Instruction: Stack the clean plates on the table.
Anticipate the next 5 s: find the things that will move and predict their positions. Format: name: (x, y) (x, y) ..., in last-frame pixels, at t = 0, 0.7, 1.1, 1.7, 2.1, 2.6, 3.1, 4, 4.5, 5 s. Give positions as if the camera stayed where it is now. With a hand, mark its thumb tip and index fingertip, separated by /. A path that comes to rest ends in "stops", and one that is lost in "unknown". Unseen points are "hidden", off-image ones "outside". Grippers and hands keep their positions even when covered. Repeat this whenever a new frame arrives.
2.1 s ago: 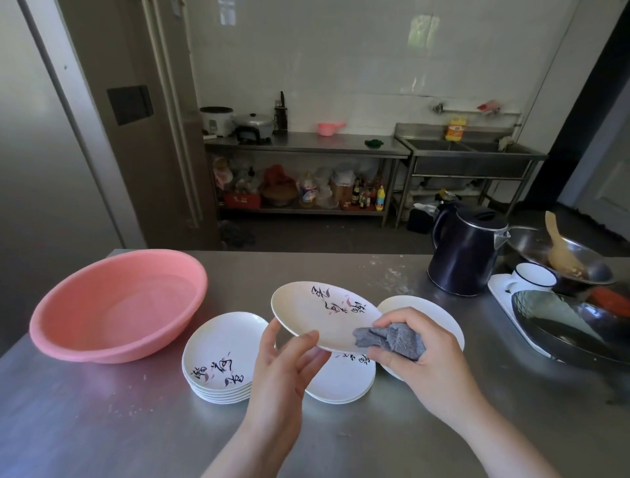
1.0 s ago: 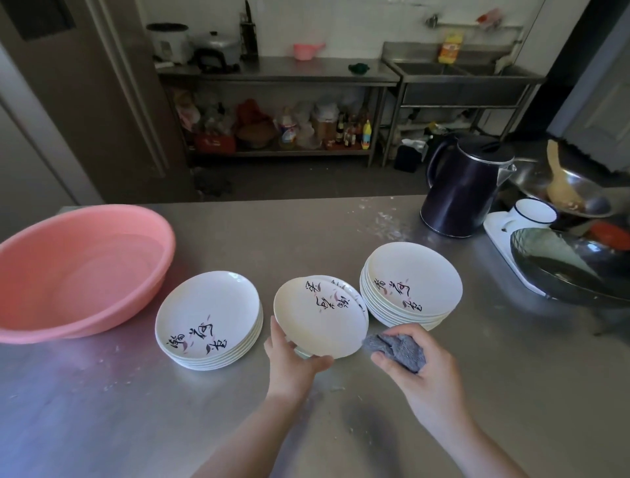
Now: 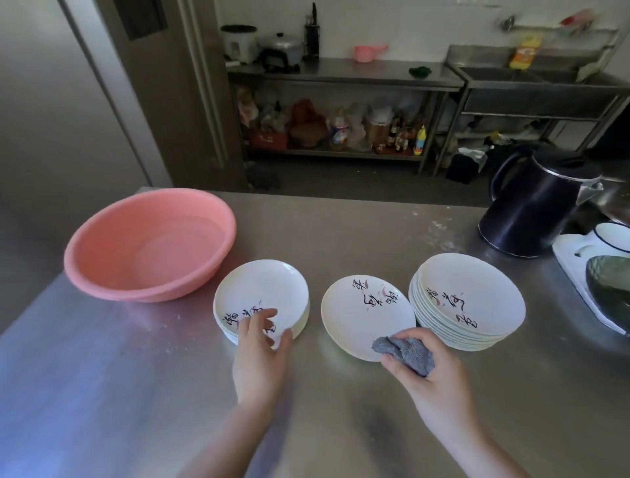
gray cleaning cloth: (408, 353) (367, 353) (368, 352) (427, 380) (430, 437) (389, 428) (341, 439) (352, 390) (400, 411) (402, 412)
white plate with calligraphy: (261, 297) (262, 299) (263, 294) (331, 364) (369, 450) (367, 454) (373, 454) (367, 449) (372, 444) (368, 430)
left hand: (288, 329)/(279, 311) (241, 327)/(219, 322) (235, 317)/(216, 305) (284, 377)/(274, 350) (321, 449)/(319, 417) outside/(325, 398) outside/(320, 397) outside/(346, 455) outside/(365, 460) outside/(347, 433)
right hand: (380, 361)/(393, 342) (343, 367)/(351, 347) (345, 365)/(352, 345) (399, 391)/(408, 377) (404, 442)/(416, 429) (396, 447)/(380, 412) (346, 463)/(327, 435) (370, 402)/(343, 389) (431, 431)/(393, 412) (432, 439)/(398, 419)

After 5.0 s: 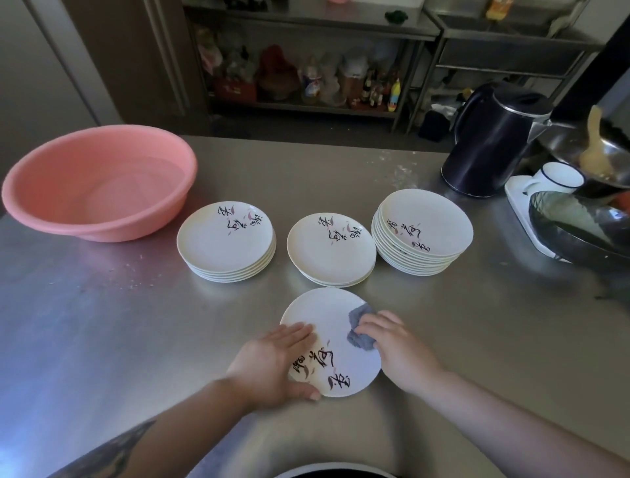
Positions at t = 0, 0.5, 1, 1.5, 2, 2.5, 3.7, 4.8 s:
gray cleaning cloth: (361, 326) (356, 331) (339, 362) (337, 349) (400, 259) (417, 244) (352, 146) (358, 209)
white plate with calligraphy: (331, 342) (329, 342) (331, 341) (333, 330) (338, 278) (327, 229) (322, 234) (291, 155)
left hand: (325, 381)/(312, 347) (315, 391)/(312, 343) (328, 394)/(317, 346) (330, 378)/(322, 335) (304, 293)/(294, 236) (287, 259)/(254, 199) (312, 244)/(286, 168) (274, 174)/(215, 119)
right hand: (387, 345)/(357, 332) (385, 346)/(353, 340) (334, 412)/(330, 373) (340, 372)/(338, 368) (375, 265)/(366, 259) (399, 193)/(377, 196) (324, 165)/(328, 127) (325, 221)/(341, 192)

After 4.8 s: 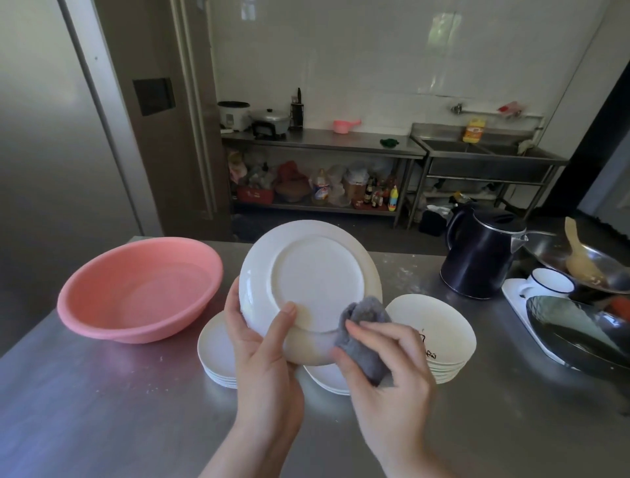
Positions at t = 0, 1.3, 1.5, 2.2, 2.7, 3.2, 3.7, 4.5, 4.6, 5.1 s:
gray cleaning cloth: (363, 335) (354, 330) (393, 298) (376, 301) (386, 364) (382, 361) (429, 371) (431, 397) (429, 398) (427, 402)
white plate with calligraphy: (310, 292) (323, 318) (335, 329) (335, 372) (325, 396) (324, 353) (333, 364) (345, 347) stops
left hand: (297, 306)/(257, 266) (290, 323)/(278, 277) (307, 338)/(300, 281) (317, 362)/(328, 318) (324, 391)/(336, 349) (304, 344)/(303, 348) (318, 385)/(305, 353) (351, 380)/(325, 339) (349, 378)/(323, 335) (334, 383)/(307, 348)
right hand: (337, 345)/(349, 320) (344, 349)/(337, 330) (381, 310)/(378, 292) (355, 313)/(347, 290) (359, 380)/(361, 373) (363, 362)/(367, 363) (413, 363)/(413, 357) (412, 392)/(414, 382) (410, 393)/(412, 383) (407, 398)/(410, 387)

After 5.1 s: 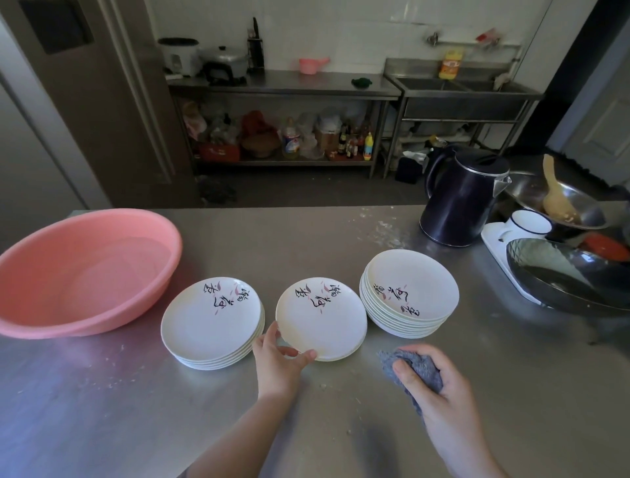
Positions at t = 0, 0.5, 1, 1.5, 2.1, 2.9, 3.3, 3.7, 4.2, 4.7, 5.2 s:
gray cleaning cloth: (414, 370) (380, 378) (342, 376) (335, 388) (376, 400) (375, 442) (357, 440) (341, 434) (344, 422) (301, 464) (332, 421)
white plate with calligraphy: (211, 318) (211, 318) (209, 320) (208, 314) (258, 383) (315, 452) (315, 454) (316, 452) (320, 446) stops
left hand: (316, 352)/(284, 319) (248, 347)/(232, 331) (194, 348)/(170, 351) (181, 346)/(167, 332) (220, 423)/(203, 407) outside/(259, 458) (289, 471)/(275, 420) outside/(274, 398) outside/(274, 388) outside/(272, 391) outside/(272, 385)
right hand: (393, 367)/(396, 356) (374, 368)/(372, 363) (334, 373)/(331, 361) (324, 392)/(324, 373) (362, 388)/(366, 379) (354, 432)/(360, 415) (339, 437)/(344, 412) (326, 459)/(322, 431) (344, 438)/(333, 410) outside/(295, 468) (349, 426)/(330, 427)

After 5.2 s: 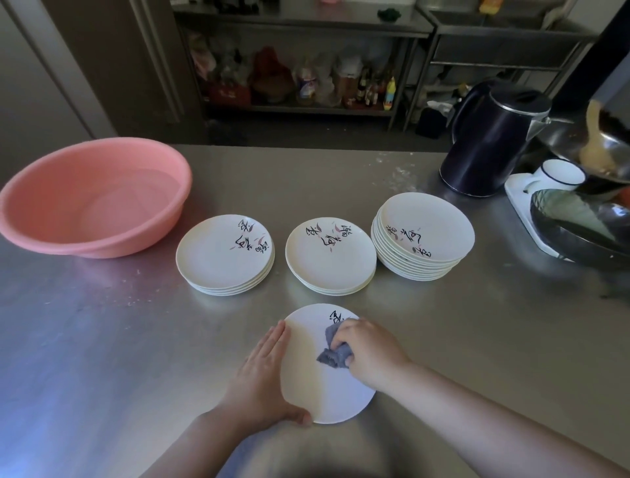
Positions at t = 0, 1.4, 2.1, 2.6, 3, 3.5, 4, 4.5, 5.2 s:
gray cleaning cloth: (336, 346) (330, 326) (335, 334) (341, 367) (335, 375) (330, 386) (361, 311) (403, 249) (393, 276)
white plate with calligraphy: (328, 363) (331, 364) (328, 364) (325, 350) (326, 353) (326, 352) (326, 335) (319, 270) (304, 289)
left hand: (317, 418)/(280, 311) (311, 415)/(313, 320) (301, 411)/(320, 326) (350, 401)/(307, 321) (323, 414)/(312, 345) (325, 404)/(309, 363) (320, 316)/(316, 301) (302, 336)/(274, 268) (273, 310)/(243, 234)
right hand: (352, 351)/(333, 351) (356, 331)/(328, 331) (362, 338)/(333, 340) (366, 385)/(336, 373) (338, 408)/(328, 384) (337, 408)/(332, 406) (341, 327)/(339, 319) (377, 246)/(354, 229) (388, 246)/(362, 253)

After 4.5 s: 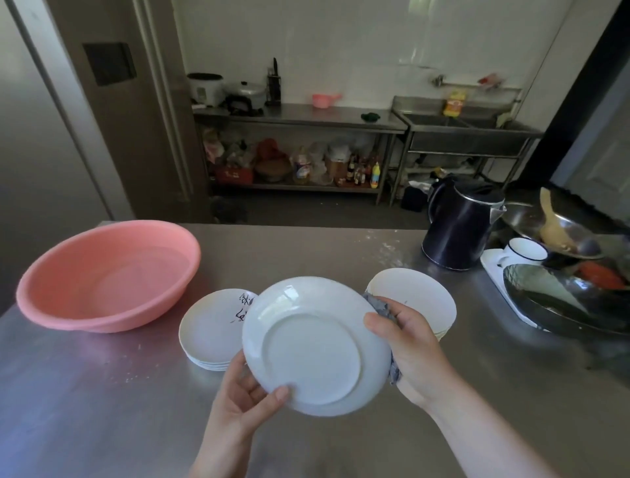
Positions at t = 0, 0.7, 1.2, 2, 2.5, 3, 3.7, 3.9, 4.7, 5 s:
gray cleaning cloth: (385, 327) (381, 350) (365, 306) (329, 298) (350, 315) (297, 350) (358, 318) (368, 281) (354, 305) (315, 315)
white plate with calligraphy: (316, 346) (303, 364) (304, 369) (308, 369) (279, 316) (284, 292) (294, 306) (314, 337) (308, 325) (312, 333)
left hand: (301, 411)/(276, 343) (276, 384)/(252, 315) (296, 394)/(280, 331) (292, 379)/(288, 322) (267, 324)/(243, 292) (274, 310)/(258, 291) (277, 320)/(263, 291) (297, 343)/(297, 305) (282, 328)/(277, 290) (289, 329)/(283, 294)
right hand: (364, 326)/(345, 310) (375, 324)/(353, 328) (344, 305)/(344, 290) (326, 312)/(314, 294) (346, 329)/(343, 302) (301, 368)/(283, 343) (355, 327)/(353, 305) (366, 285)/(358, 266) (349, 315)/(352, 284) (315, 332)/(304, 303)

